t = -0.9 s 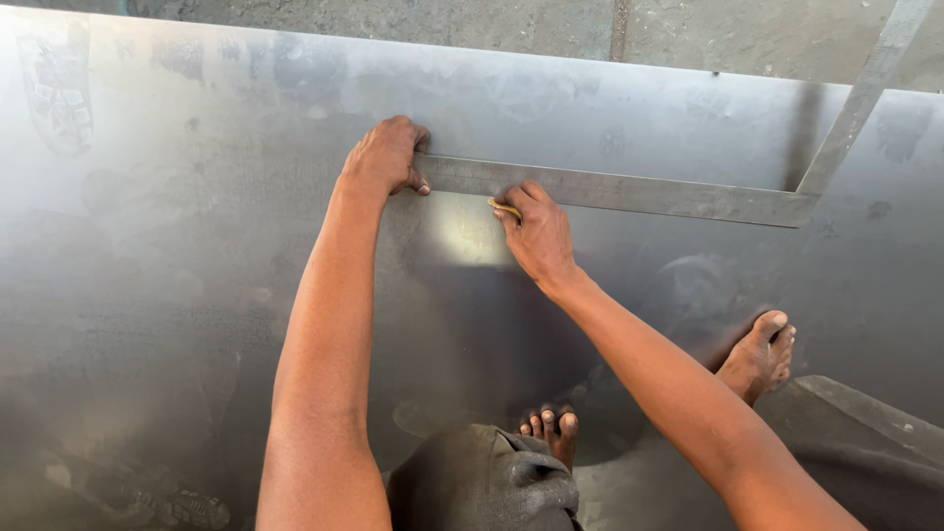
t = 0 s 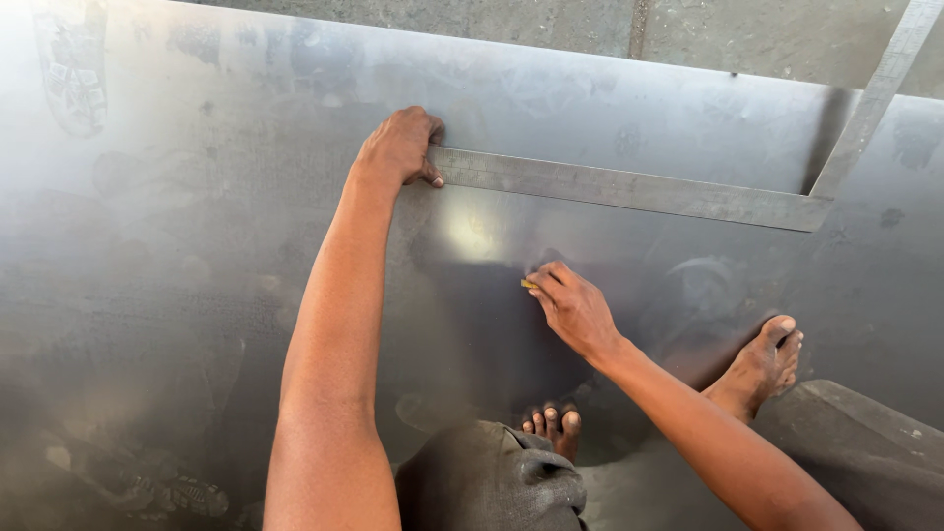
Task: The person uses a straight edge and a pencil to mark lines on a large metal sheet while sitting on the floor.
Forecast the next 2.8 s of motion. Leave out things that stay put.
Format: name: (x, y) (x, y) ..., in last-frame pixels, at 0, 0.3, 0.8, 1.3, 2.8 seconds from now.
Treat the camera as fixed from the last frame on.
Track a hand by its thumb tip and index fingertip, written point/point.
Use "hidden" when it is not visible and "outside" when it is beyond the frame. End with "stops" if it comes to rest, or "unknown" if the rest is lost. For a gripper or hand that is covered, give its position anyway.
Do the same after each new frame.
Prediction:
short yellow pencil: (529, 283) (532, 237) (508, 201) hidden (519, 234)
right hand: (531, 293)/(528, 280) (525, 240)/(526, 227) (501, 206)/(504, 198) (508, 300)/(506, 291) (512, 237)/(513, 229)

